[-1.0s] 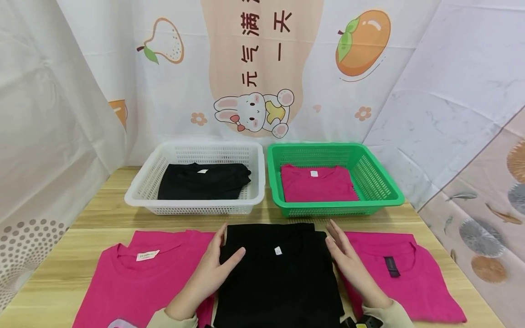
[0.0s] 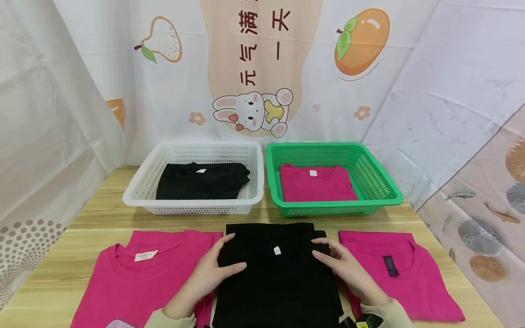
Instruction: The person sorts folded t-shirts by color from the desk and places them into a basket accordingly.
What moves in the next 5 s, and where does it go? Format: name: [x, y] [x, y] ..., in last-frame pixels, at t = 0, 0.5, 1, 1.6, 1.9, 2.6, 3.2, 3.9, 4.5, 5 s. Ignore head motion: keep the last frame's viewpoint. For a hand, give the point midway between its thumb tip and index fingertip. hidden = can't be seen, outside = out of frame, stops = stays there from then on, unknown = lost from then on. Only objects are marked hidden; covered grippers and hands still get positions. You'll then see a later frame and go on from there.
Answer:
folded black t-shirt: [277, 277] [277, 279] [278, 280] [273, 274] [267, 269] [255, 254] [234, 226] [222, 195] [214, 173] [208, 163]
left hand: [237, 252] [247, 269] [245, 270] [238, 264] [232, 258] [216, 238] [193, 213] [182, 182] [174, 162] [170, 151]
right hand: [312, 248] [306, 261] [306, 269] [303, 267] [302, 264] [291, 242] [275, 210] [263, 182] [252, 159] [244, 149]

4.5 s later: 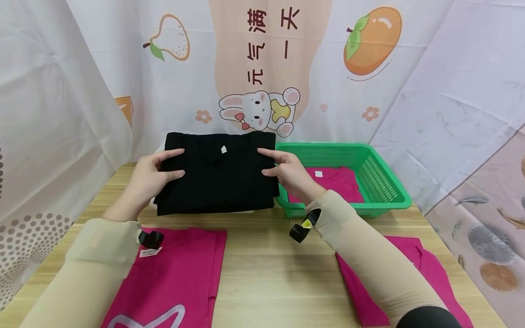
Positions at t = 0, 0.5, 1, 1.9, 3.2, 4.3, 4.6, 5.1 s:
folded black t-shirt: [219, 172] [213, 162] [213, 164] [215, 178] [220, 178] stops
left hand: [179, 160] [176, 149] [176, 150] [172, 154] [205, 176] [260, 221] [276, 232] [296, 242]
right hand: [258, 159] [250, 148] [247, 156] [254, 162] [271, 181] [304, 223] [327, 228] [375, 226]

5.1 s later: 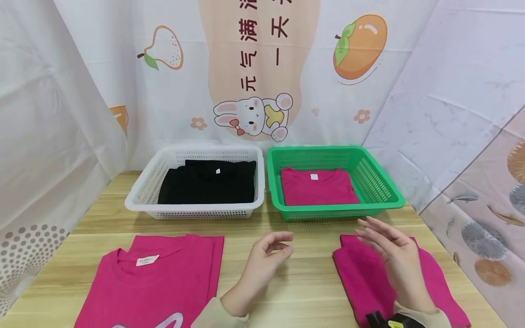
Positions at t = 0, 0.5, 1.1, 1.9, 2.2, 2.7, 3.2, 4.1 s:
pink t-shirt with black label: [390, 281] [390, 281] [390, 281] [391, 281] [381, 282] [368, 280] [355, 280] [340, 271]
left hand: [292, 244] [310, 249] [322, 261] [319, 265] [320, 268] [325, 276] [324, 276] [307, 258]
right hand: [369, 225] [392, 229] [412, 233] [413, 253] [402, 252] [384, 249] [374, 254] [357, 248]

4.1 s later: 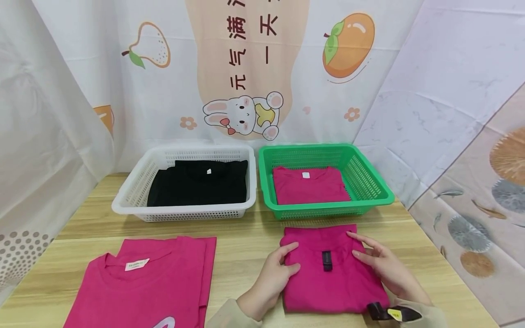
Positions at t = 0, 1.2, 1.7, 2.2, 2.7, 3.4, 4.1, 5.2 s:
pink t-shirt with black label: [331, 270] [338, 252] [329, 229] [328, 206] [325, 187] [322, 175] [318, 176] [311, 188]
left hand: [300, 257] [303, 241] [292, 220] [291, 198] [288, 184] [288, 174] [285, 175] [246, 228]
right hand: [348, 245] [373, 226] [368, 207] [365, 191] [355, 172] [351, 157] [347, 155] [286, 197]

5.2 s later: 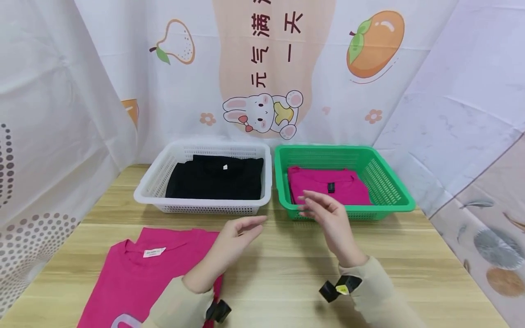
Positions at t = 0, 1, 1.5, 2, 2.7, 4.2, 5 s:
pink t-shirt with star print: [154, 282] [154, 282] [154, 282] [161, 285] [203, 284] [243, 262] [287, 227]
left hand: [262, 225] [156, 261] [122, 272] [113, 272] [170, 273] [204, 245] [245, 212]
right hand: [303, 197] [237, 236] [225, 257] [225, 260] [232, 263] [282, 243] [329, 210]

